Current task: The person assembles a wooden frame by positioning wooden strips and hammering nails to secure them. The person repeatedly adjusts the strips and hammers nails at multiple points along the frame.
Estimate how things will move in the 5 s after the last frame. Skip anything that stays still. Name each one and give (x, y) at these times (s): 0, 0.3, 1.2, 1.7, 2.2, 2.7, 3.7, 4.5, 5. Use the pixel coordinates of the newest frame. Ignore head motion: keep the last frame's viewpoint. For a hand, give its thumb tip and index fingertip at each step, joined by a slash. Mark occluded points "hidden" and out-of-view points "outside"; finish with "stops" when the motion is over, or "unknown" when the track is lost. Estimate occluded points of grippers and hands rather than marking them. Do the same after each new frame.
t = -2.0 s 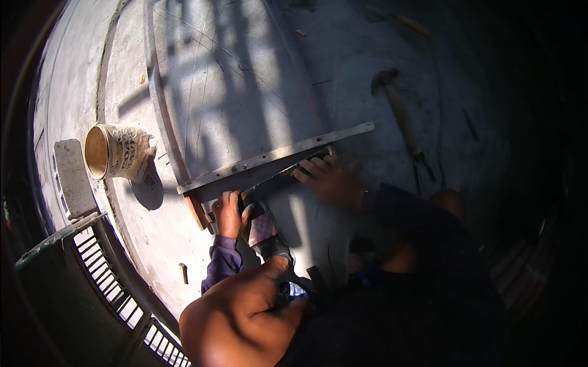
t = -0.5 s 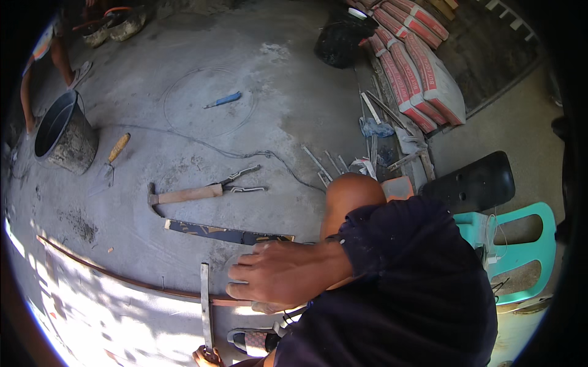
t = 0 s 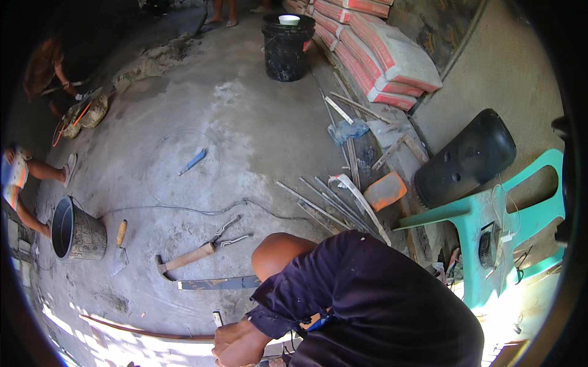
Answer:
weathered wooden stick with nails: (362, 107) (362, 107) (362, 107) (362, 107) (362, 107) (359, 103) (155, 280) (218, 344) (223, 342)
left hand: outside/(138, 365) (209, 363)/(200, 352) (198, 351)/(192, 345) (220, 343)/(206, 333) (228, 348)/(221, 348) (229, 346)/(218, 339) (105, 319)/(112, 297) (183, 337)/(186, 336) (219, 351)/(217, 353)
right hand: (244, 366)/(230, 361) (230, 359)/(225, 352) (209, 320)/(200, 305) (377, 148)/(381, 148) (386, 121)/(391, 117) (382, 109)/(387, 110) (226, 268)/(239, 264) (256, 275)/(252, 262) (256, 282)/(250, 269)

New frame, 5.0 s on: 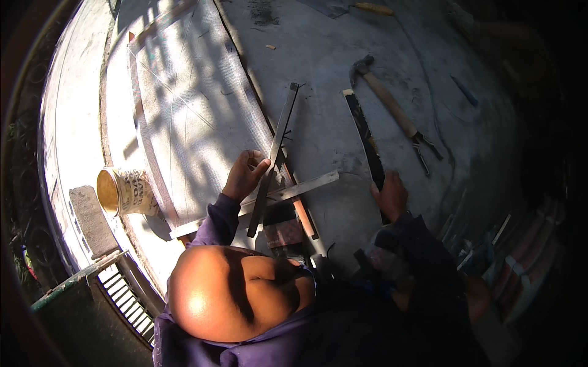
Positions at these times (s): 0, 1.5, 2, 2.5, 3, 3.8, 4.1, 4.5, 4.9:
weathered wooden stick with nails: (273, 158) (252, 43) (307, 67) (312, 66) (306, 61) (223, 156) (226, 182) (244, 219) (254, 225)
claw hammer with wooden handle: (386, 98) (442, 95) hidden (458, 5) (491, 44) (352, 118) (346, 119) (370, 162) (360, 191)
left hand: (267, 162)/(257, 157) (285, 64)/(277, 55) (311, 86)/(303, 76) (313, 85)/(306, 74) (312, 81)/(306, 70) (216, 163)/(215, 176) (214, 185)/(207, 198) (225, 231)/(226, 238) (259, 290)/(252, 288)
right hand: (372, 186)/(385, 176) (432, 104)/(429, 105) unknown

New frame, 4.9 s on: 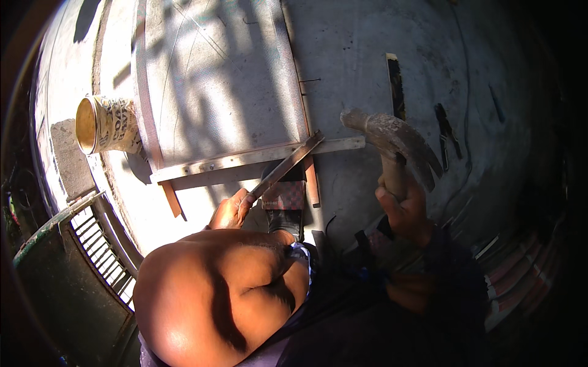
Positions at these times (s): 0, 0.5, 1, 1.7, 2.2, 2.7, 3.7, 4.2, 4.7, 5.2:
weathered wooden stick with nails: (262, 186) (262, 185) (273, 182) (271, 174) (266, 169) (265, 171) (267, 176) (270, 134) (266, 123) (271, 124)
claw hammer with wooden handle: (393, 170) (380, 165) (399, 186) (403, 178) (422, 181) (420, 191) (388, 197) (419, 163) (397, 188) (397, 188)
left hand: (261, 279)/(251, 274) (275, 283)/(265, 285) (293, 264)/(285, 274) (300, 251)/(296, 260) (281, 251)/(278, 258) (282, 253)/(273, 261) (254, 215)/(241, 201) (252, 158)/(239, 147) (253, 152)/(236, 143) (255, 153)/(238, 144)
right hand: (382, 191)/(381, 177) (368, 190)/(375, 165) (369, 192)/(378, 177) (381, 187)/(385, 175) (379, 196)/(385, 179) (383, 187)/(387, 179) (374, 204)/(379, 192) (413, 174)/(417, 171) (388, 193)/(388, 197) (388, 196)/(387, 200)

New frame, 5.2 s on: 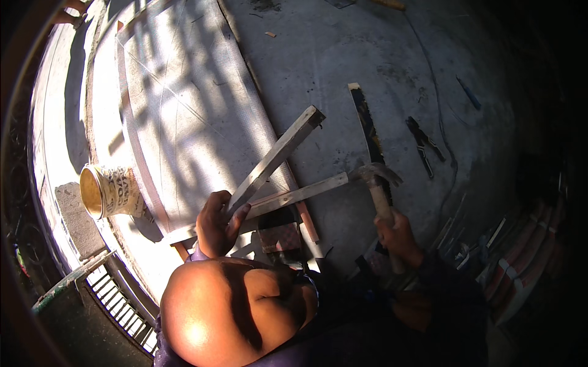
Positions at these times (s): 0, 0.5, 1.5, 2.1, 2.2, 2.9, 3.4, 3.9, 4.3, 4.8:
weathered wooden stick with nails: (255, 179) (250, 161) (326, 127) (328, 126) (328, 127) (329, 128) (323, 125) (323, 110) (312, 112) (268, 120)
claw hammer with wooden handle: (384, 209) (388, 215) (371, 70) (378, 51) (399, 28) (385, 46) (356, 73) (408, 155) (396, 160) (396, 136)
left hand: (246, 207)/(230, 201) (247, 177)/(244, 185) (324, 118)/(326, 134) (326, 121)/(330, 134) (327, 122)/(329, 134) (328, 124)/(327, 134) (324, 119)/(328, 133) (316, 99)/(331, 106) (306, 95)/(326, 104) (263, 121)/(275, 134)
right hand: (376, 219)/(377, 222) (380, 222)/(384, 223) (360, 62)/(371, 63) (367, 68)/(381, 66) (375, 39)/(387, 35) (363, 60)/(376, 57) (356, 87)/(370, 84) (399, 160)/(401, 166) (388, 164)/(390, 169) (387, 152)/(389, 151)

